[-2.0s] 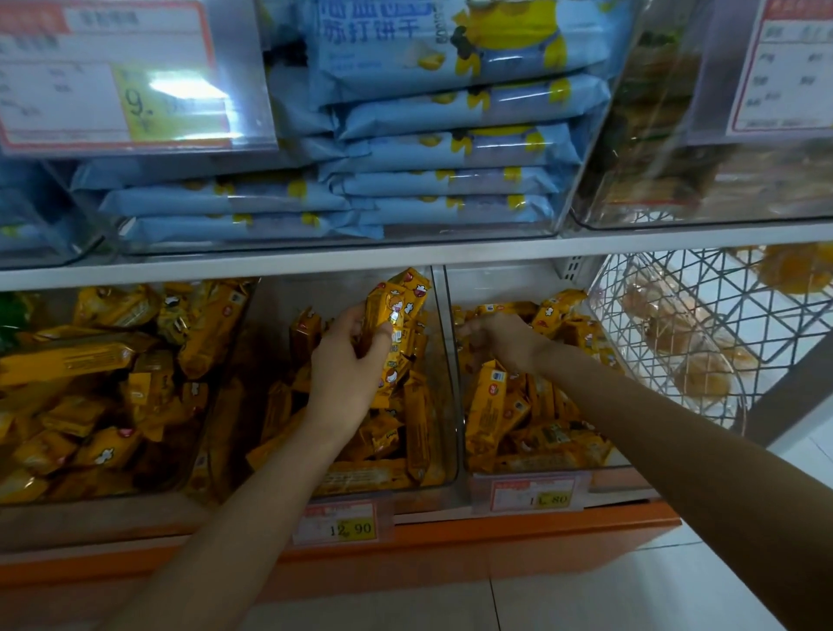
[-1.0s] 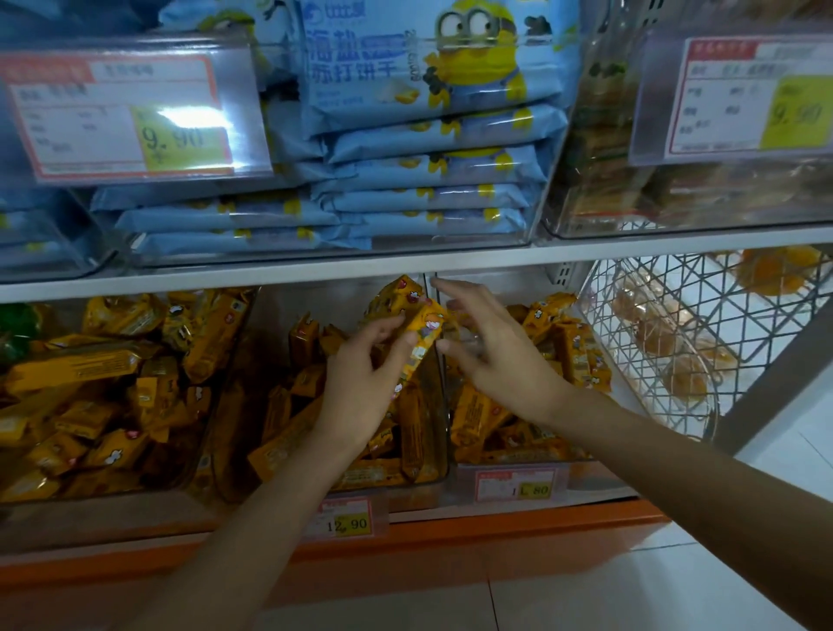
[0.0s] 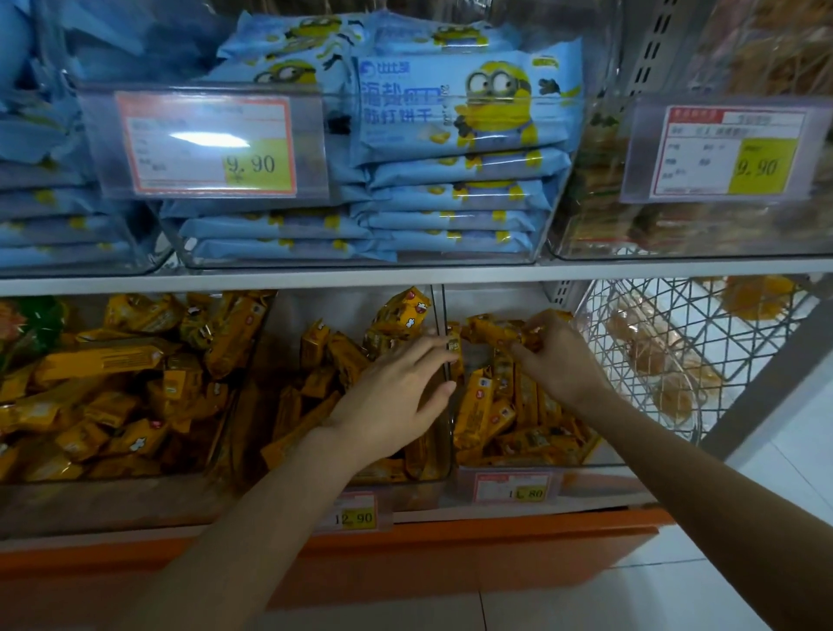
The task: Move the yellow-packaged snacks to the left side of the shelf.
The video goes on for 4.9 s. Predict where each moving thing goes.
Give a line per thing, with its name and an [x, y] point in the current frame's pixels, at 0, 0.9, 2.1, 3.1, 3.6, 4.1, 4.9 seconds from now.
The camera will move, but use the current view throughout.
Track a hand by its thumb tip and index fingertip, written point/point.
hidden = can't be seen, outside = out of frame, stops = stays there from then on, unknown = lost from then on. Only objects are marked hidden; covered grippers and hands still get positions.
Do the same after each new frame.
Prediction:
left hand: [454, 375]/[462, 345] [363, 403]/[361, 389] outside outside outside outside outside
right hand: [509, 340]/[525, 324] [426, 343]/[418, 340] [50, 449]/[49, 344] outside outside outside outside

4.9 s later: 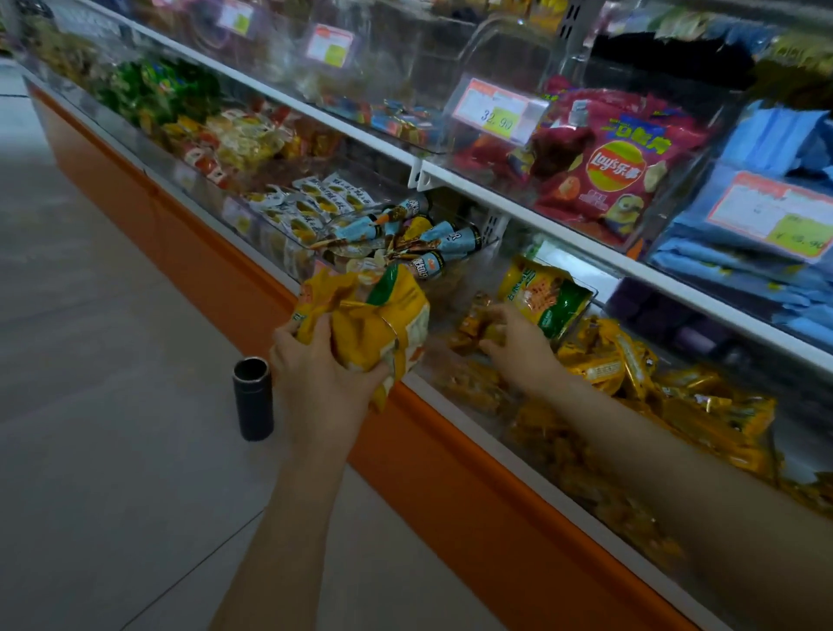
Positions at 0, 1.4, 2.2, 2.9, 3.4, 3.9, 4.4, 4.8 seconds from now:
bunch of yellow rice cracker bags: [338, 319] [332, 303] [446, 304] [507, 345] [481, 378] [502, 365] [437, 323] [344, 307]
yellow and green rice cracker bag: [387, 325] [381, 297] [515, 317] [584, 347] [579, 369] [592, 380] [496, 368] [399, 343]
handful of small yellow snack bars: [479, 325] [468, 303] [637, 351] hidden hidden hidden hidden hidden
left hand: [391, 354]/[342, 330] [386, 323]/[339, 298] [501, 344]/[452, 286] [579, 352]/[522, 291] [476, 349]/[488, 333] [561, 364]/[541, 331] [449, 340]/[452, 336] [350, 318]/[349, 312]
right hand: [480, 338]/[485, 307] [456, 337]/[479, 273] [622, 403]/[677, 322] [559, 366]/[578, 312] [569, 389]/[596, 328] [556, 403]/[586, 340] [476, 393]/[503, 328] [490, 315]/[497, 285]

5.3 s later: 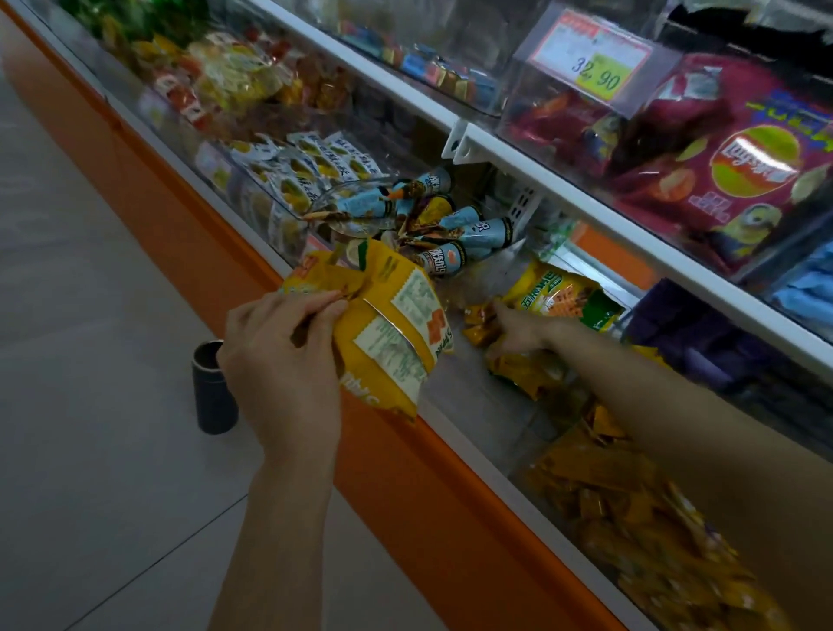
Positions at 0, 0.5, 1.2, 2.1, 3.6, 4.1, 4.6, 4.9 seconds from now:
bunch of yellow rice cracker bags: [325, 284] [331, 278] [356, 265] [409, 276] [367, 256] [380, 254] [394, 252] [478, 267]
yellow and green rice cracker bag: [389, 328] [395, 329] [410, 328] [475, 347] [427, 315] [443, 318] [461, 321] [535, 363]
yellow and green rice cracker bag: [564, 297] [564, 297] [564, 297] [564, 297] [551, 307] [520, 393] stops
small yellow cartoon snack bar: [480, 324] [476, 326] hidden [661, 377] hidden hidden hidden hidden
left hand: [334, 298]/[334, 289] [337, 288]/[337, 281] [358, 284]/[356, 271] [415, 299]/[410, 281] [378, 275]/[371, 259] unknown
right hand: [486, 356]/[489, 303] [484, 324]/[481, 309] [445, 326]/[451, 331] [638, 384]/[637, 373] [544, 311]/[569, 299] [521, 331]/[523, 338] [527, 286]/[523, 298] [550, 378]/[546, 303]

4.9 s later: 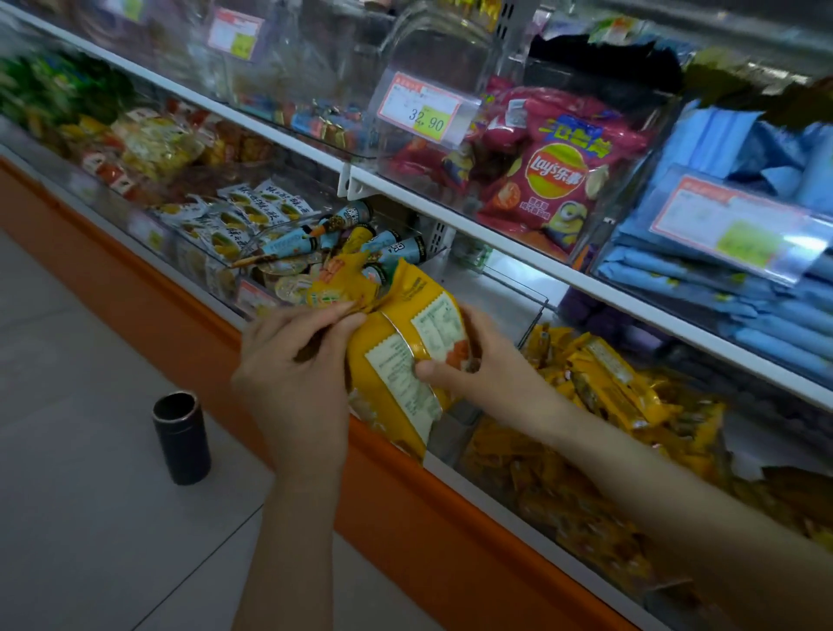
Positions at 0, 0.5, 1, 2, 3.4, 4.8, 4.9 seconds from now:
bunch of yellow rice cracker bags: [338, 289] [415, 388] [389, 373] [228, 435] [420, 612] [363, 453] [365, 455]
yellow and green rice cracker bag: [407, 356] [497, 385] [469, 366] [395, 454] [519, 528] [511, 479] [504, 469]
left hand: [355, 308]/[340, 287] [432, 307]/[416, 294] [422, 361]/[362, 289] [234, 415]/[160, 359] [463, 533]/[467, 426] [349, 418]/[295, 369] [365, 426]/[336, 403]
right hand: [416, 366]/[427, 307] [506, 391]/[515, 332] [493, 341]/[499, 331] [449, 473]/[416, 455] [487, 483]/[484, 466] [499, 459]/[524, 424] [488, 454]/[514, 419]

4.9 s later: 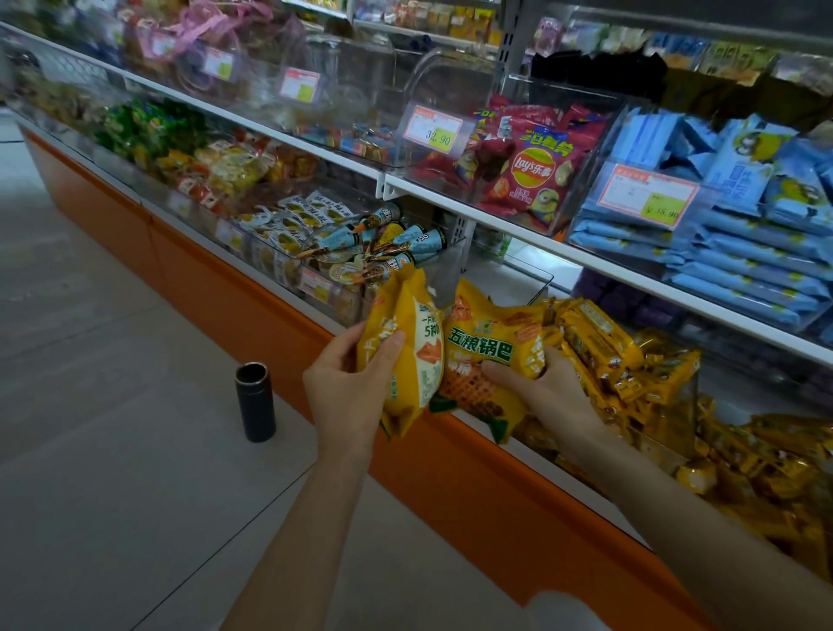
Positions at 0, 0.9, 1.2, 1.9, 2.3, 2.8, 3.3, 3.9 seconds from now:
bunch of yellow rice cracker bags: [401, 349] [357, 275] [367, 274] [374, 273] [369, 276] [378, 278] [378, 278] [386, 272]
yellow and green rice cracker bag: [489, 359] [460, 284] [479, 268] [472, 272] [468, 272] [468, 272] [468, 272] hidden
yellow and green rice cracker bag: [471, 324] [471, 324] [471, 324] [471, 324] [471, 324] [479, 328] [486, 335] [465, 285]
left hand: [400, 332]/[383, 316] [368, 306]/[337, 265] [378, 301]/[345, 265] [385, 295]/[355, 265] [382, 299]/[353, 270] [388, 303]/[360, 271] [391, 300]/[362, 269] [396, 296]/[367, 266]
right hand: [484, 360]/[502, 338] [456, 274]/[467, 279] [472, 259]/[495, 274] [473, 278]/[506, 265] [465, 319]/[468, 310] [469, 321]/[446, 301] [458, 320]/[453, 320] [480, 261]/[480, 259]

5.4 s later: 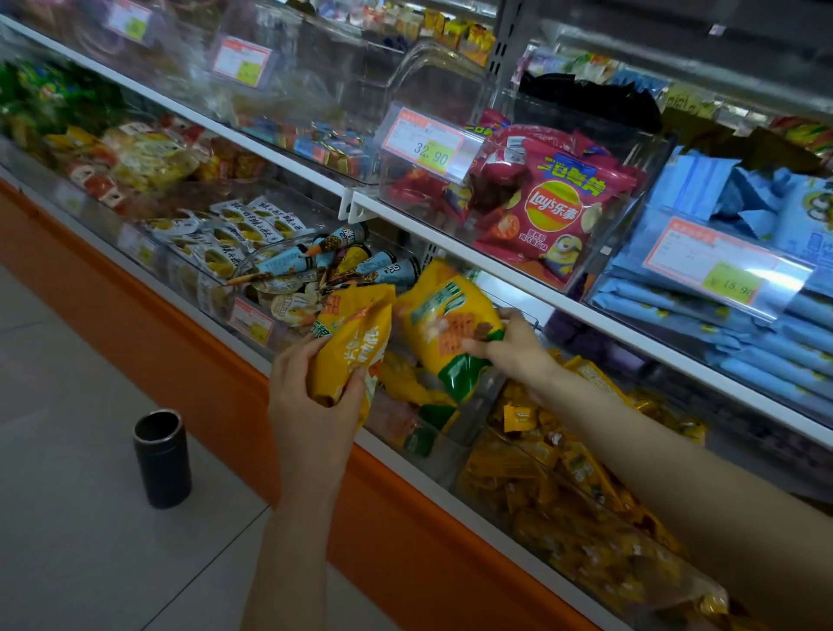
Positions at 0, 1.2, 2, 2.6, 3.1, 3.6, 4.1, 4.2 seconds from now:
bunch of yellow rice cracker bags: [351, 345] [352, 339] [352, 336] [337, 334] [324, 336] [318, 334] [326, 334] [324, 333]
yellow and green rice cracker bag: [416, 401] [416, 401] [416, 401] [416, 401] [422, 403] [420, 364] [426, 394] [431, 393]
yellow and green rice cracker bag: [450, 328] [451, 359] [451, 344] [447, 352] [454, 332] stops
left hand: [360, 365]/[329, 332] [361, 360]/[332, 330] [358, 356]/[328, 327] [346, 350]/[317, 320] [332, 354]/[298, 324] [325, 352]/[292, 321] [336, 351]/[302, 322] [333, 349]/[299, 322]
right hand: [462, 339]/[488, 315] [409, 354]/[420, 336] [473, 332]/[490, 315] [418, 335]/[425, 322] [403, 399]/[446, 392] [448, 323]/[413, 312] [403, 352]/[426, 307] [424, 380]/[454, 337]

